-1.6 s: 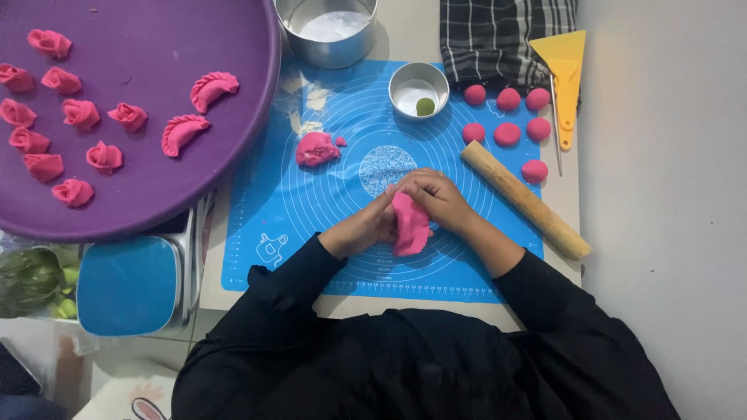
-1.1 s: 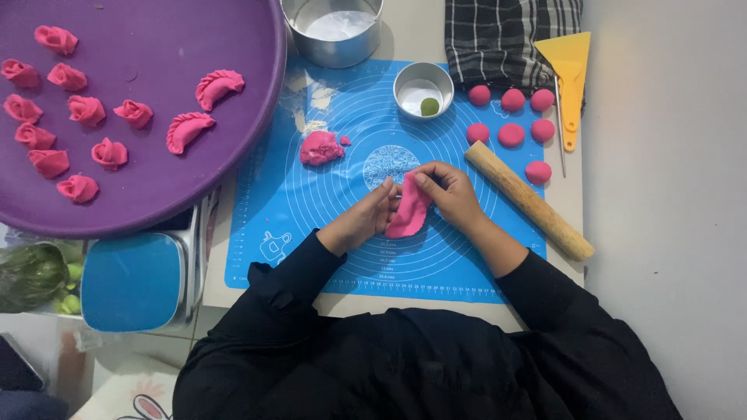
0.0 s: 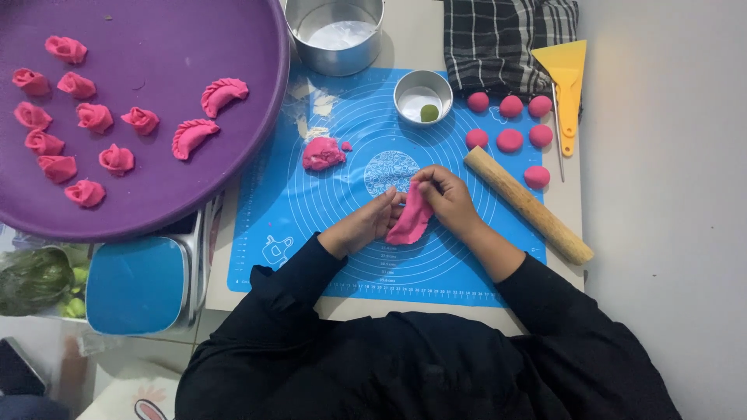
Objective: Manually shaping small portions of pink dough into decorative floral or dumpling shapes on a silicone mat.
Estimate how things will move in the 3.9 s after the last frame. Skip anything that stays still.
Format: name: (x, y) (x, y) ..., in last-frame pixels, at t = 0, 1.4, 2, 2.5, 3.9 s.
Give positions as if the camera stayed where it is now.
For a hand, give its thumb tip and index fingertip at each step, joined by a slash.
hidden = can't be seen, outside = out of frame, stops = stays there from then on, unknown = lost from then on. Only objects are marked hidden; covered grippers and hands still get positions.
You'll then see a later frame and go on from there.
pink dough dumpling: (412, 216) (407, 197) (401, 195) (401, 204) (396, 195)
left hand: (392, 185)/(423, 203) (414, 214)/(412, 189) (414, 209)/(411, 189) (408, 202)/(419, 197) (411, 201)/(415, 181)
right hand: (414, 184)/(411, 182) (414, 189)/(420, 190) (408, 194)/(412, 188) (408, 197)/(410, 197) (414, 188)/(420, 192)

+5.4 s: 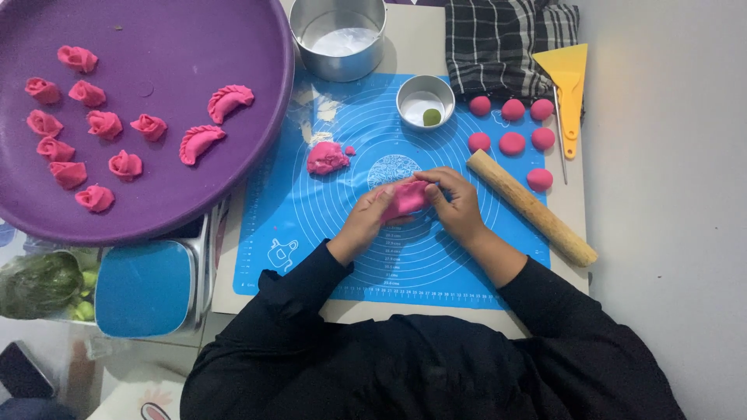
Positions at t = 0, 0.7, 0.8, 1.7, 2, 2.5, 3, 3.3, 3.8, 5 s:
pink dough dumpling: (405, 199) (403, 201) (404, 200) (407, 193) (412, 206) (421, 197) (431, 203) stops
left hand: (393, 184)/(410, 178) (417, 216)/(412, 176) (415, 216)/(409, 180) (408, 197)/(401, 174) (411, 198)/(411, 180) (419, 197)/(419, 177) (426, 200)/(434, 186) (427, 198)/(435, 185) (424, 201)/(436, 190) (421, 200)/(434, 192)
right hand: (424, 183)/(412, 172) (419, 185)/(416, 195) (421, 182)/(420, 196) (420, 184)/(420, 177) (420, 183)/(419, 181) (430, 170)/(420, 163) (429, 168)/(426, 175) (431, 171)/(432, 183) (430, 172)/(425, 170) (445, 168)/(430, 179)

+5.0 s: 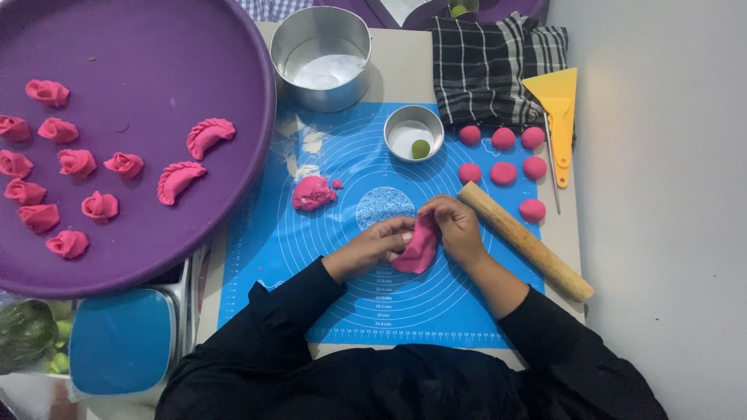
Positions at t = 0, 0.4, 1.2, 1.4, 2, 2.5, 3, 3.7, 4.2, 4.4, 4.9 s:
left hand: (411, 237)/(424, 225) (409, 235)/(422, 219) (409, 238)/(423, 218) (408, 237)/(422, 216) (402, 232)/(416, 206) (412, 244)/(426, 225) (409, 236)/(427, 233) (406, 239)/(428, 229) (408, 243)/(430, 244) (411, 238)/(430, 242) (408, 237)/(426, 234)
right hand: (434, 206)/(419, 215) (423, 203)/(416, 199) (423, 207)/(422, 216) (428, 203)/(423, 211) (423, 203)/(417, 205) (408, 222)/(409, 225) (421, 209)/(411, 222) (412, 213)/(411, 222) (408, 228)/(409, 235) (410, 225)/(405, 217) (410, 219)/(406, 215)

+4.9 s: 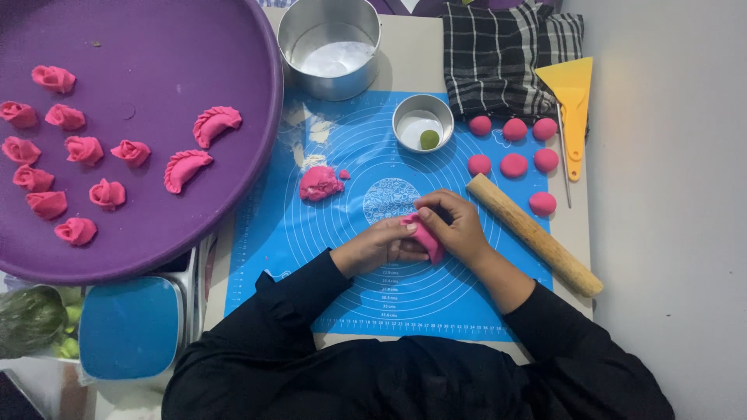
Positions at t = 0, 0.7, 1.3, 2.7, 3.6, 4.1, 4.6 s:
pink dough dumpling: (426, 239) (420, 241) (421, 241) (421, 236) (419, 230) (421, 232) (416, 225)
right hand: (418, 209)/(414, 206) (412, 221)/(414, 225) (413, 215)/(409, 212) (413, 216)/(414, 216) (417, 214)/(418, 214) (417, 211)/(418, 215) (417, 209)/(413, 200)

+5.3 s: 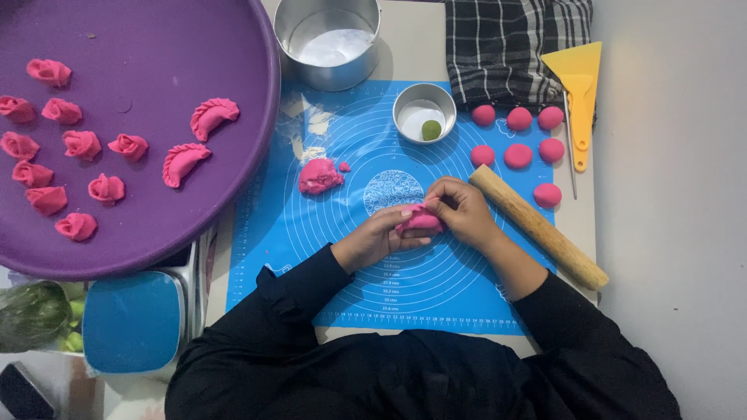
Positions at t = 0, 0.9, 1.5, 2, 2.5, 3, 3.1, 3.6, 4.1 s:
pink dough dumpling: (420, 220) (420, 216) (421, 216) (415, 207) (412, 206) (410, 207) (409, 208) (409, 205) (403, 202)
left hand: (411, 212)/(433, 207) (407, 208)/(432, 206) (414, 218)/(433, 206) (415, 215)/(429, 206) (416, 215)/(421, 198) (420, 218)/(415, 193) (420, 218)/(415, 193) (417, 216)/(410, 193) (413, 212)/(406, 189)
right hand: (421, 203)/(425, 206) (423, 200)/(416, 189) (425, 202)/(427, 200) (430, 189)/(424, 187) (426, 195)/(425, 187) (425, 194)/(423, 195) (424, 193)/(423, 194) (428, 187)/(427, 194) (423, 194)/(421, 191)

